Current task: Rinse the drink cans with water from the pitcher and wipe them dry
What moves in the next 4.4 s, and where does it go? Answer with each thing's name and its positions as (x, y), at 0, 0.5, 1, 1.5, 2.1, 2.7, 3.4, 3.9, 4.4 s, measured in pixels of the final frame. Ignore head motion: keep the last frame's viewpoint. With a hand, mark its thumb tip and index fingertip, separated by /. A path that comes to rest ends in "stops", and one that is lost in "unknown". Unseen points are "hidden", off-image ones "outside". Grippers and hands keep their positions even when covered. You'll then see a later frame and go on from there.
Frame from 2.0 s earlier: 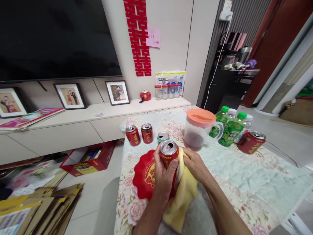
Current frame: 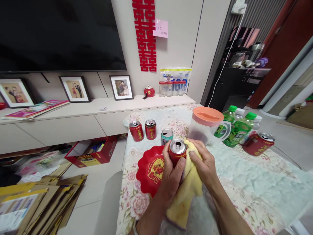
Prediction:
red drink can: (178, 153) (171, 152) (175, 155) (174, 153) (176, 154) (171, 154) (173, 154) (173, 152) (166, 149)
left hand: (181, 156)/(170, 141) (177, 154)/(166, 142) (184, 156)/(171, 142) (180, 154)/(170, 142) (185, 157)/(171, 142) (178, 156)/(165, 142) (181, 154)/(168, 143) (176, 152)/(168, 142) (168, 149)/(162, 142)
right hand: (189, 151)/(186, 140) (183, 151)/(178, 147) (189, 153)/(185, 143) (190, 154)/(183, 146) (190, 151)/(185, 143) (186, 152)/(181, 145) (187, 152)/(183, 144) (188, 155)/(182, 148) (184, 155)/(179, 152)

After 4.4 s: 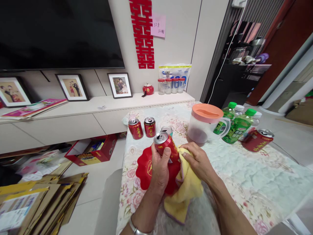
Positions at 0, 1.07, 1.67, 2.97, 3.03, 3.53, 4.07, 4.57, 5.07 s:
red drink can: (165, 146) (165, 146) (175, 150) (175, 149) (175, 149) (173, 149) (166, 146) (172, 149) (171, 148)
left hand: (167, 146)/(161, 139) (165, 145)/(161, 137) (182, 152)/(173, 143) (179, 152)/(168, 138) (179, 151)/(168, 138) (179, 151)/(168, 139) (170, 148)/(162, 140) (179, 151)/(170, 143) (177, 149)/(169, 143)
right hand: (183, 152)/(178, 149) (181, 153)/(176, 152) (190, 150)/(186, 144) (187, 146)/(183, 143) (187, 147)/(182, 144) (186, 152)/(184, 142) (183, 151)/(179, 146) (187, 151)/(182, 143) (185, 153)/(181, 146)

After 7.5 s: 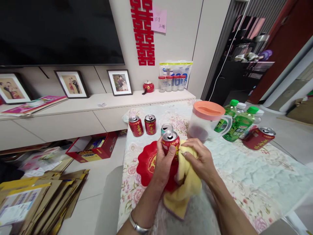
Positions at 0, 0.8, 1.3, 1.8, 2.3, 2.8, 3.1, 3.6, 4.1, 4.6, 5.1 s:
red drink can: (171, 144) (171, 143) (173, 146) (175, 148) (167, 143) (173, 144) (176, 148) (174, 145) (168, 143) (176, 148) (171, 144)
right hand: (184, 150)/(182, 147) (185, 152)/(182, 149) (184, 153)/(182, 150) (188, 148)/(186, 144) (183, 157)/(177, 154) (185, 148)/(184, 145) (190, 146)/(188, 142) (187, 149)/(185, 145) (184, 155)/(179, 152) (190, 145)/(189, 141) (183, 153)/(180, 150)

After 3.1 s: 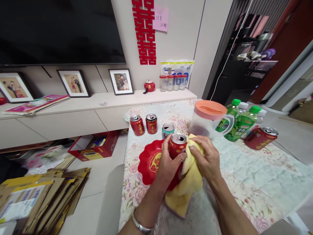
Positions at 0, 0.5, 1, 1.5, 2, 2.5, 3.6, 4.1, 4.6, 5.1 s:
red drink can: (177, 147) (176, 145) (169, 142) (177, 147) (172, 143) (171, 142) (170, 143) (175, 144) stops
left hand: (186, 152)/(172, 135) (180, 147)/(169, 132) (176, 145)/(166, 134) (181, 146)/(173, 134) (177, 144)/(167, 134) (177, 146)/(164, 132) (171, 142)/(164, 132) (172, 142)/(168, 133) unknown
right hand: (191, 145)/(189, 141) (188, 148)/(186, 144) (185, 154)/(180, 151) (191, 144)/(191, 140) (185, 152)/(182, 149) (184, 151)/(182, 148) (184, 155)/(179, 151) (187, 148)/(187, 143) (185, 147)/(184, 143) (184, 152)/(183, 138)

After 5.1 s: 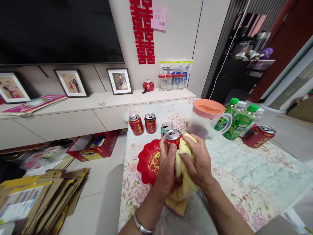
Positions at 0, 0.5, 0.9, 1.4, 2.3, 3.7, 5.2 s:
red drink can: (173, 143) (182, 149) (173, 147) (177, 145) (177, 143) (173, 145) (181, 148)
yellow cloth: (184, 180) (193, 189) (184, 187) (186, 185) (186, 186) (184, 189) (188, 189)
left hand: (172, 142)/(168, 134) (183, 150)/(176, 134) (177, 147)/(165, 134) (182, 149)/(173, 137) (171, 142)/(169, 132) (175, 145)/(170, 139) (182, 149)/(177, 136)
right hand: (183, 150)/(182, 137) (189, 139)/(184, 141) (187, 142)/(180, 138) (191, 147)/(186, 136) (189, 145)/(184, 135) (187, 148)/(183, 136) (194, 149)/(190, 135)

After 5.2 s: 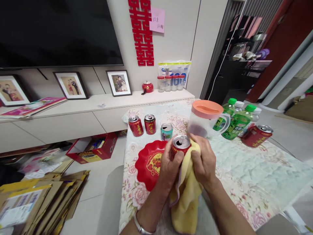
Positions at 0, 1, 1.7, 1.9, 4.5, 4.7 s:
red drink can: (180, 149) (178, 149) (186, 156) (181, 152) (188, 155) (181, 151)
yellow cloth: (187, 189) (184, 188) (193, 191) stops
left hand: (182, 149)/(176, 136) (171, 144)/(171, 134) (195, 164)/(179, 138) (190, 158)/(175, 138) (198, 165)/(182, 140) (189, 157)/(172, 139)
right hand: (193, 149)/(189, 136) (192, 145)/(186, 138) (189, 143)/(185, 144) (188, 143)/(183, 145) (191, 145)/(187, 143) (187, 145)/(184, 149)

